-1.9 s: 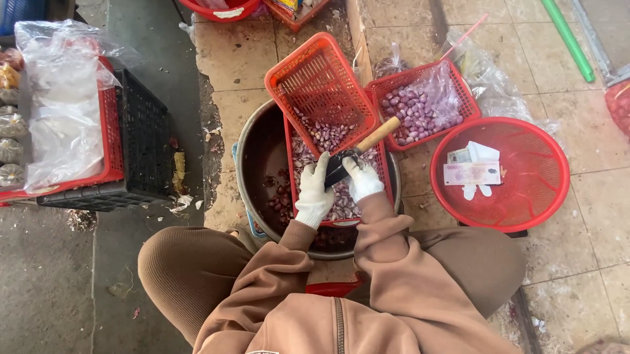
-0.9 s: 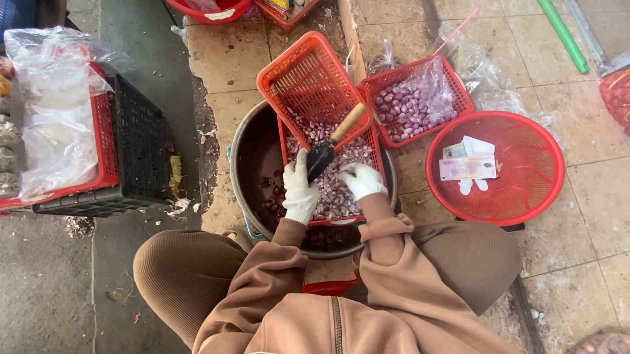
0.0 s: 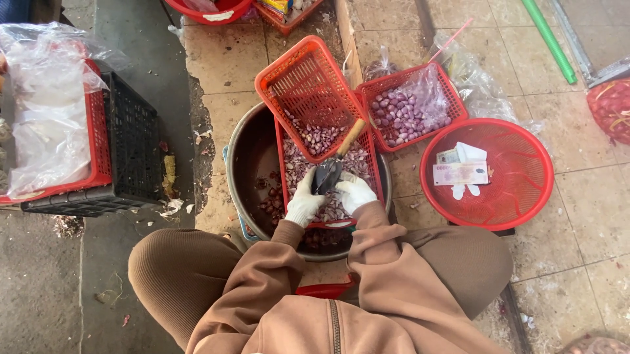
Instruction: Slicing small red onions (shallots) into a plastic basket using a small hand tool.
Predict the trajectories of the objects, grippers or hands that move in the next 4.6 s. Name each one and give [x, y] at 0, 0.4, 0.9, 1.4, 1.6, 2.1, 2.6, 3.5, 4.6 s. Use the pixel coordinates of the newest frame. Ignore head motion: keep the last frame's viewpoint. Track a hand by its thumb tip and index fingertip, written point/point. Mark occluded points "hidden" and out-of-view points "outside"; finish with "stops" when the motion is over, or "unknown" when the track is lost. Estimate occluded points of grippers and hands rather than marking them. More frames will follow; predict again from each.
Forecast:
hand slicer with wooden handle: [338, 158] [351, 161] [353, 162] [348, 159] [345, 156] [297, 139] [300, 162] [339, 158] [351, 163]
left hand: [329, 198]/[319, 168] [325, 198]/[326, 164] [326, 200]/[327, 166] [325, 195]/[321, 163] [324, 196]/[317, 161] [312, 177]/[282, 150] [316, 193]/[289, 173] [331, 201]/[324, 165] [322, 197]/[321, 165]
right hand: [335, 184]/[336, 172] [342, 161]/[345, 162] [346, 163]/[358, 160] [328, 180]/[337, 180] [323, 192]/[340, 178] [330, 153]/[332, 145] [329, 169]/[329, 161] [336, 166]/[334, 167] [331, 162]/[331, 161]

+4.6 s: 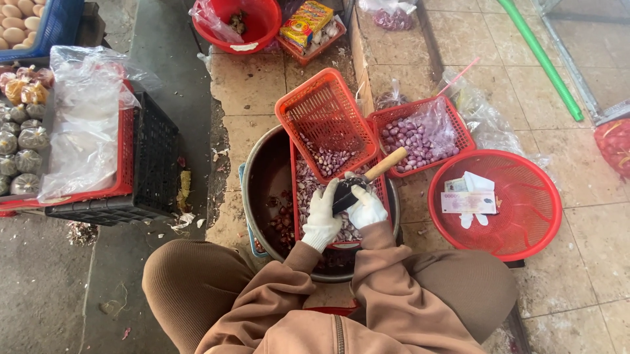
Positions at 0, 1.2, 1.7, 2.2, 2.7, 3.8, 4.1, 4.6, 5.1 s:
right hand: [347, 176]/[347, 175] [345, 176]/[347, 179] [350, 179]/[360, 174] [343, 180]/[349, 182] [343, 177]/[349, 180] [351, 186]/[348, 188] [347, 187]/[344, 199] [342, 182]/[345, 191] [369, 176]/[358, 174]

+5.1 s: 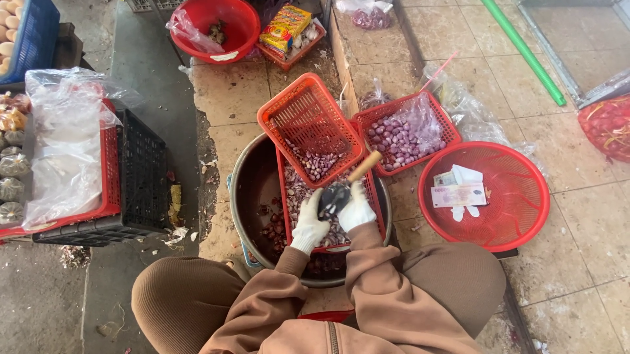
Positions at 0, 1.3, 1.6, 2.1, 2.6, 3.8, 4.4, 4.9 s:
hand slicer with wooden handle: [346, 184] [352, 189] [351, 187] [352, 187] [344, 176] [295, 162] [317, 162] [351, 182]
left hand: [324, 216]/[320, 189] [326, 221]/[324, 190] [327, 220]/[322, 190] [324, 221]/[322, 189] [323, 219]/[310, 180] [314, 196]/[287, 179] [329, 201]/[307, 176] [340, 221]/[333, 189]
right hand: [357, 181]/[346, 178] [335, 204]/[343, 201] [340, 188]/[343, 204] [338, 191]/[342, 206] [329, 219]/[337, 198] [329, 155]/[325, 152] [345, 175]/[341, 167] [341, 193]/[341, 187]

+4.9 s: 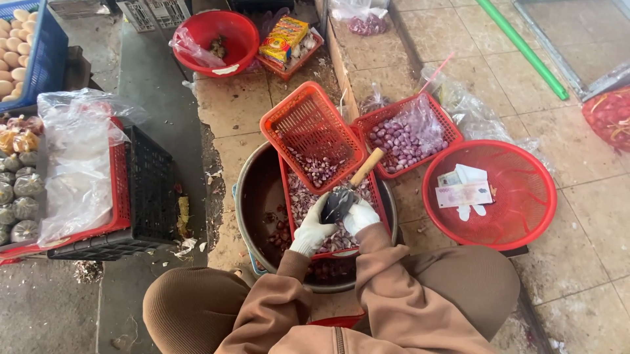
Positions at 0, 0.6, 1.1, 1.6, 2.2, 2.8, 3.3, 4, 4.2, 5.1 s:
left hand: [341, 226]/[333, 194] [342, 230]/[335, 197] [330, 225]/[325, 193] [336, 226]/[326, 194] [335, 224]/[326, 194] [326, 223]/[317, 192] [332, 228]/[326, 197] stops
right hand: [341, 198]/[342, 191] [351, 203]/[345, 207] [344, 194]/[350, 205] [351, 196]/[346, 202] [348, 199]/[347, 212] [342, 196]/[342, 206] [344, 192]/[346, 197] [344, 196]/[345, 196] [342, 198]/[343, 197] [349, 209]/[349, 205]

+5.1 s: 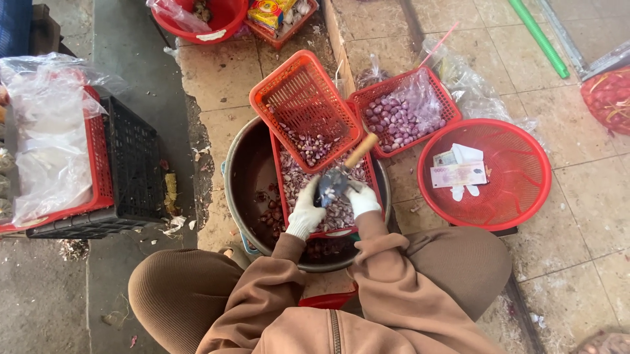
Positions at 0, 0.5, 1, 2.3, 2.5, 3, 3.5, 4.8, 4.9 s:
hand slicer with wooden handle: [345, 169] [352, 176] [352, 177] [267, 156] [255, 157] [276, 161] [267, 178] [258, 179] [257, 179]
small orange-red rectangular plastic basket: [305, 111] [305, 111] [305, 111] [308, 118] [323, 113] [344, 126] [344, 107] [372, 105] [409, 85]
left hand: [323, 208]/[320, 176] [327, 209]/[324, 178] [323, 210]/[323, 180] [304, 188]/[275, 175] [296, 184]/[267, 169] [314, 204]/[287, 179] [309, 207]/[284, 186] [304, 210]/[276, 192] [304, 212]/[277, 192]
right hand: [342, 189]/[342, 185] [338, 178]/[347, 194] [339, 176]/[341, 189] [331, 155]/[342, 154] [351, 143]/[355, 150] [372, 156]/[374, 160] [361, 142]/[376, 144] [394, 142]/[404, 147] [407, 133]/[409, 143]

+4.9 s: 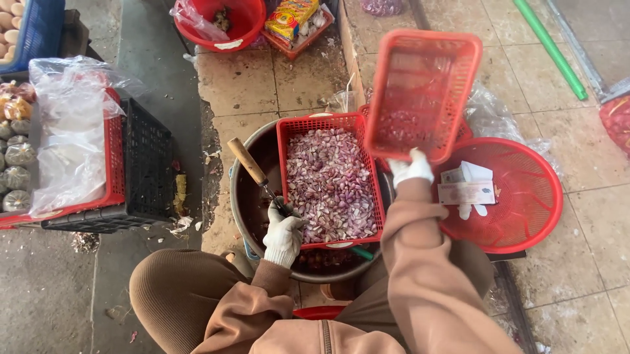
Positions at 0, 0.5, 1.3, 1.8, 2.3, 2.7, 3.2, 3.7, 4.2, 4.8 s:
hand slicer with wooden handle: [264, 184] [280, 183] [327, 183] [328, 194] [329, 194] [331, 195] [314, 181] [318, 181] [320, 182] [329, 190]
small orange-red rectangular plastic basket: [421, 96] [435, 107] stops
left hand: [308, 219]/[282, 197] [314, 223]/[293, 201] [314, 223]/[301, 193] [313, 230]/[299, 201] [314, 229]/[300, 199] [311, 229]/[301, 200] [298, 220]/[285, 193] [311, 222]/[299, 193] [312, 226]/[303, 195] [310, 226]/[297, 197]
right hand: [417, 144]/[419, 154] [330, 165]/[321, 165] [320, 195]/[320, 190] [316, 198]/[321, 203] [316, 196]/[319, 204] [310, 202]/[323, 212] [350, 195]/[349, 187] [350, 193]/[347, 189] [330, 198]/[331, 194] [310, 201]/[319, 213]

